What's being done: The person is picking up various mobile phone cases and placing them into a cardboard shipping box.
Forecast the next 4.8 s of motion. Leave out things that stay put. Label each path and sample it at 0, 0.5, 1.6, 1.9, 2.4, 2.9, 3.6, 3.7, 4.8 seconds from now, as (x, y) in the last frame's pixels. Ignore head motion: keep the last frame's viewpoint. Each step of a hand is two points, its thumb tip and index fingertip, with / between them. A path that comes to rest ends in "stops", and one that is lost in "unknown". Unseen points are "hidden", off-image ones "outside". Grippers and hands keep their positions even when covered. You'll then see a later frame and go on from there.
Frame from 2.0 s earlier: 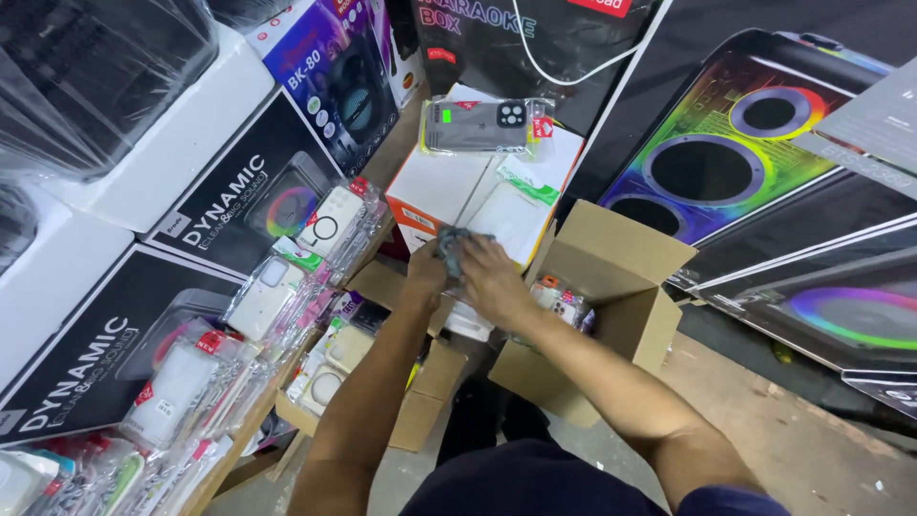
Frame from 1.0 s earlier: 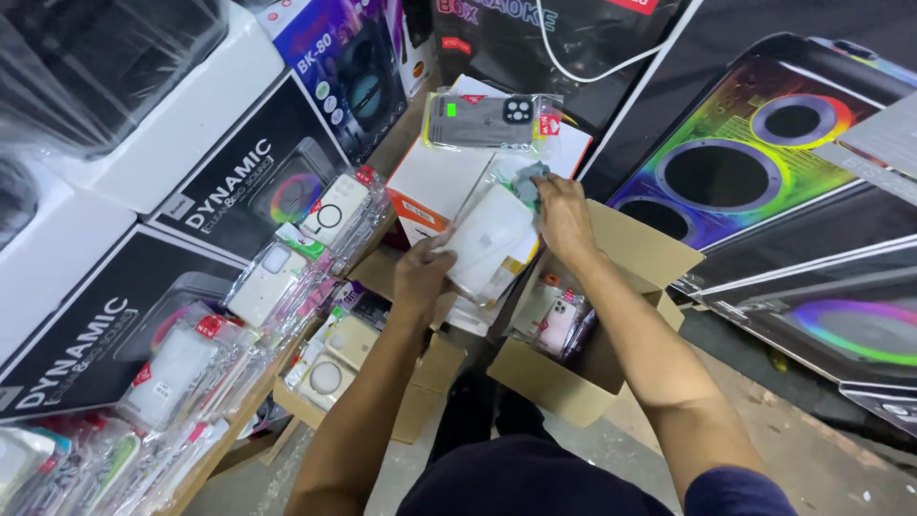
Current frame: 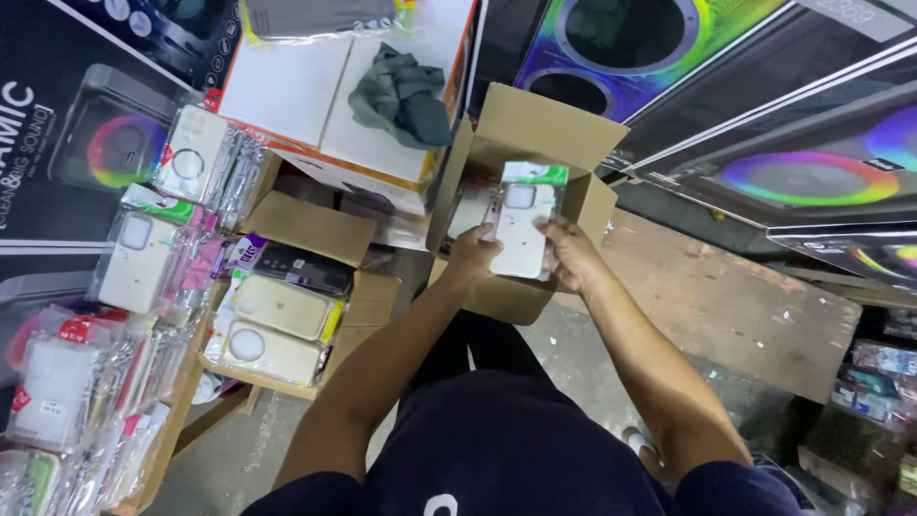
gray cleaning cloth: (400, 97) (400, 97) (401, 148) (444, 105) (404, 85) (423, 83) (463, 97) (368, 142) (386, 89)
bagged dark gray phone case with green sticker: (322, 14) (322, 14) (347, 11) (393, 122) (385, 139) (397, 144) (400, 133) (397, 142) (363, 168)
left hand: (503, 246)/(492, 229) (485, 244)/(475, 220) (335, 67)/(333, 44) (389, 169)/(372, 146) (375, 202)/(372, 166) (381, 206)/(376, 168) (357, 167)/(341, 131) (348, 173)/(337, 147) (301, 220)/(286, 195)
right hand: (540, 227)/(539, 225) (535, 255)/(543, 248) (414, 164)/(399, 145) (447, 132)/(435, 109) (414, 111)/(398, 79) (438, 105)/(426, 70) (472, 136)/(457, 109) (400, 180)/(378, 150) (404, 110)/(386, 91)

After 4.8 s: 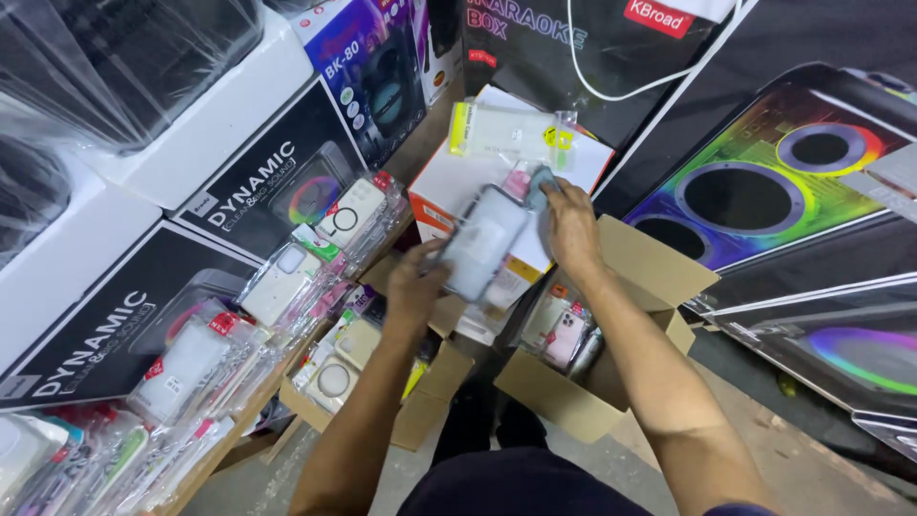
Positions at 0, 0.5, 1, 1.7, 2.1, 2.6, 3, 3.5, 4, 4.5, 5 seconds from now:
gray cleaning cloth: (540, 186) (544, 194) (544, 194) (544, 194) (521, 193) (528, 219) (480, 204) (505, 200) (517, 221) (648, 174) (521, 188)
bagged dark gray phone case with green sticker: (483, 241) (572, 263) (584, 338) (560, 330) stops
clear phone case in yellow-labeled bag: (510, 135) (510, 135) (510, 135) (510, 135) (510, 126) (504, 165) (512, 198) (502, 205) (508, 210) (537, 208) (514, 228)
left hand: (450, 267)/(442, 245) (586, 337)/(598, 314) (574, 347)/(563, 332) (549, 304)/(562, 295) (475, 165)/(483, 126) (479, 195)/(485, 183) (491, 253)/(492, 232) (484, 250)/(488, 234) (482, 251)/(489, 236) (494, 237)/(496, 213) (484, 249)/(478, 226)
right hand: (549, 205)/(539, 188) (600, 286)/(592, 278) (612, 340)/(614, 335) (616, 338)/(625, 320) (514, 216)/(527, 181) (530, 224)/(525, 208) (495, 219)/(485, 201) (512, 225)/(508, 202) (524, 250)/(512, 224) (643, 197)/(646, 181) (524, 212)/(522, 189)

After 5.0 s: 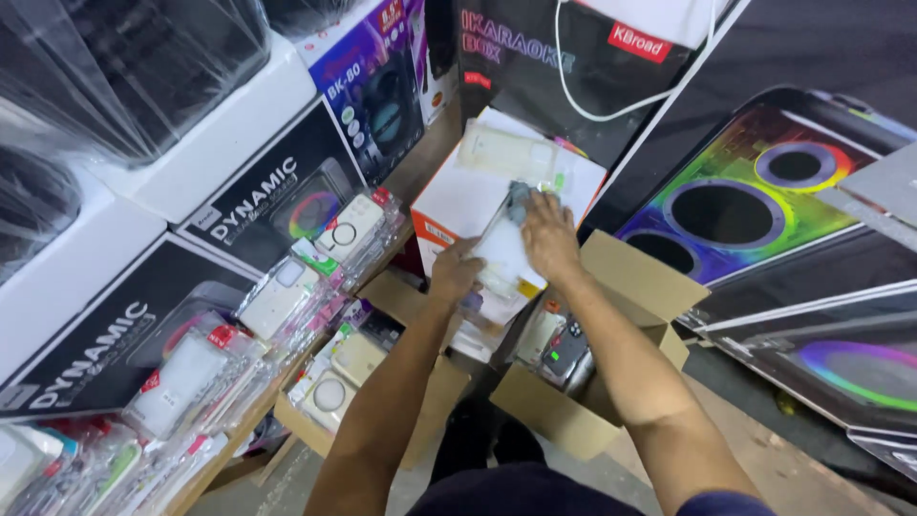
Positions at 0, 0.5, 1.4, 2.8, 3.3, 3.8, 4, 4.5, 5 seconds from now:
gray cleaning cloth: (520, 202) (532, 224) (549, 210) (533, 212) (567, 178) (529, 171) (502, 209) (557, 194) (608, 180)
clear phone case in yellow-labeled bag: (513, 241) (512, 228) (602, 286) (539, 327) stops
translucent phone case in bag with lime stickers: (512, 153) (512, 153) (512, 153) (510, 151) (507, 195) (496, 210) (502, 206) (505, 204) (515, 212)
left hand: (484, 261)/(478, 239) (483, 255)/(476, 235) (617, 353)/(630, 322) (483, 177)/(486, 147) (491, 239)/(491, 218) (490, 254)/(488, 234) (489, 253)/(487, 233) (502, 266)/(485, 232) (466, 235)/(468, 216)
right hand: (522, 226)/(520, 203) (536, 246)/(525, 223) (629, 298)/(624, 288) (543, 216)/(550, 192) (567, 189)/(561, 174) (517, 188)/(517, 167) (499, 226)/(491, 202) (554, 207)/(550, 188) (603, 195)/(597, 181)

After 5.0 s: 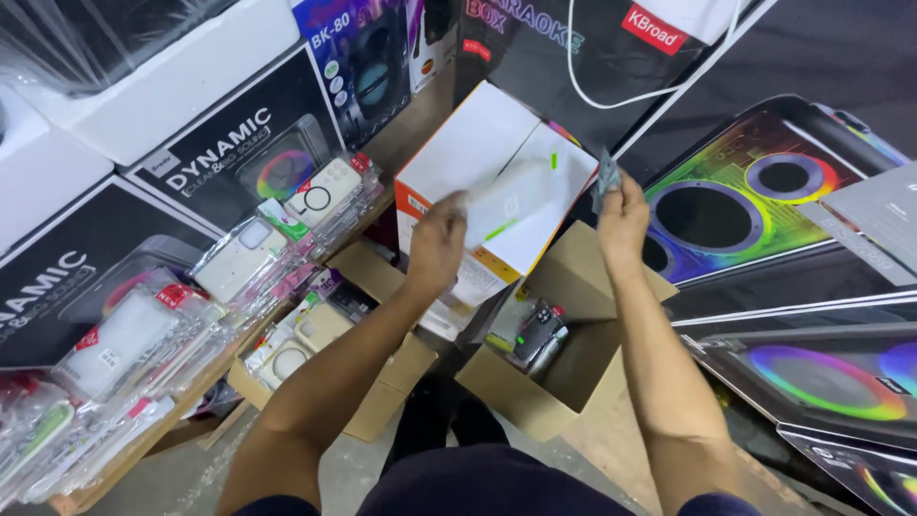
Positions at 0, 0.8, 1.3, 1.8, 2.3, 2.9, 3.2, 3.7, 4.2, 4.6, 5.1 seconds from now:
gray cleaning cloth: (608, 176) (550, 170) (554, 158) stops
translucent phone case in bag with lime stickers: (509, 199) (478, 227) (569, 239) (594, 337) (571, 333) (544, 315) stops
clear phone case in red-tagged bag: (122, 341) (122, 341) (122, 341) (122, 341) (122, 341) (122, 341) (122, 341) (122, 341) (129, 348) (138, 332) (134, 321)
left hand: (461, 220)/(465, 200) (432, 238)/(416, 216) (581, 315)/(592, 303) (574, 347)/(571, 332) (551, 361)/(548, 347) (459, 345)/(457, 327) (334, 360)/(329, 343) (5, 512)/outside outside (121, 394)/(122, 405) outside
right hand: (606, 193)/(601, 177) (555, 180)/(549, 176) (613, 254)/(602, 231) (622, 347)/(621, 341) (593, 373)/(591, 367) (492, 334)/(483, 322) (399, 338)/(390, 325) (186, 352)/(183, 346) (126, 310)/(128, 301) (154, 288)/(177, 273) (51, 339)/(61, 341)

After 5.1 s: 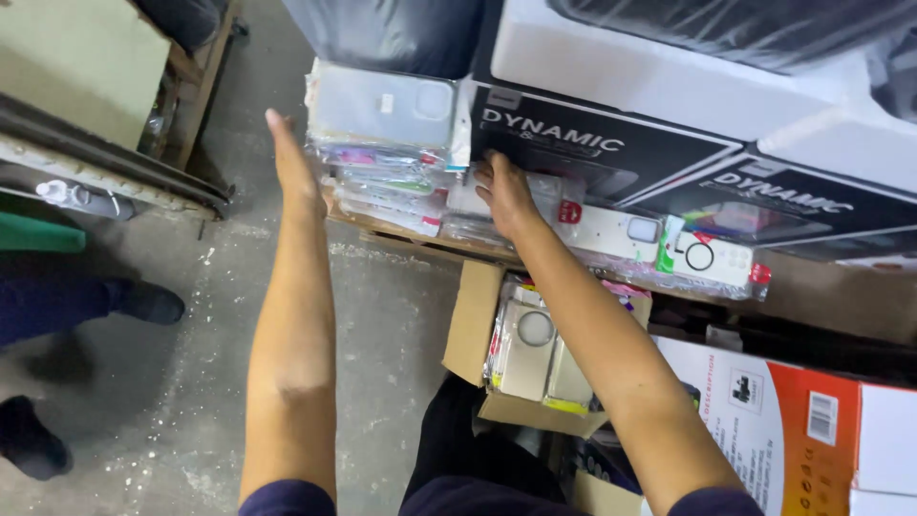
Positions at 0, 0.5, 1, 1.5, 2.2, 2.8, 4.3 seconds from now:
stack of bagged phone cases: (387, 136) (399, 125) (390, 125) (401, 153) (480, 253) outside outside
frosted phone case in white-topped bag: (387, 106) (401, 98) (390, 96) (400, 129) (485, 239) outside outside
left hand: (272, 113)/(288, 121) (324, 88)/(324, 102) (293, 100)/(327, 105) (325, 138)/(335, 155) (421, 249)/(410, 242) outside outside
right hand: (491, 150)/(482, 149) (462, 130)/(448, 135) (468, 130)/(442, 141) (464, 154)/(458, 152) (621, 242)/(609, 237) outside outside

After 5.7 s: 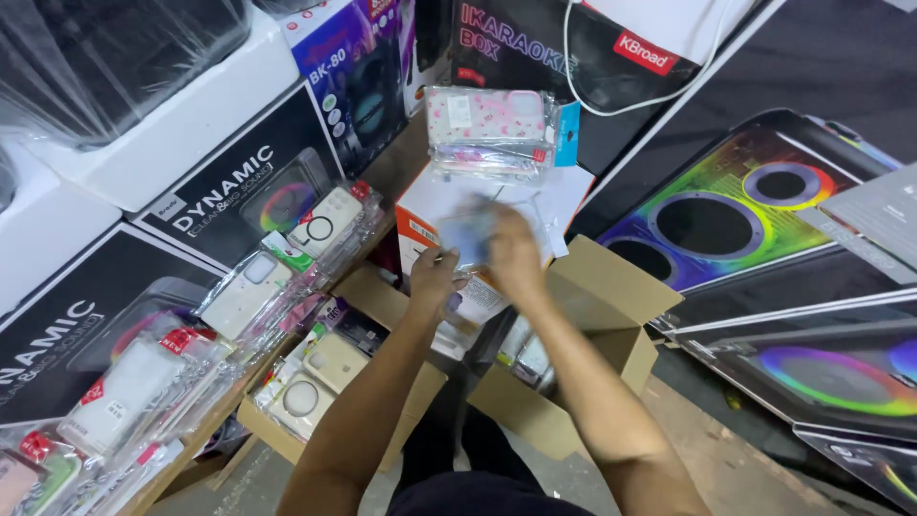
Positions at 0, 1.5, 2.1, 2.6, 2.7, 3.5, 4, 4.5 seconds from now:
gray cleaning cloth: (473, 226) (624, 198) (525, 203) (531, 211) (528, 216) (561, 221) stops
frosted phone case in white-topped bag: (487, 232) (511, 235) (489, 254) (491, 259) (477, 271) (611, 346) (587, 339) (569, 343)
left hand: (453, 248)/(445, 249) (474, 248)/(476, 221) (463, 255)/(458, 237) (460, 264)/(445, 244) (441, 277)/(425, 258) (591, 352)/(577, 327) (559, 349)/(549, 334) (538, 288)/(541, 293)
right hand: (499, 232)/(493, 215) (621, 214)/(617, 195) (525, 224)/(523, 203) (539, 232)/(528, 213) (538, 232)/(527, 214) (622, 341)/(621, 349) (604, 355)/(607, 347) (596, 318)/(593, 300)

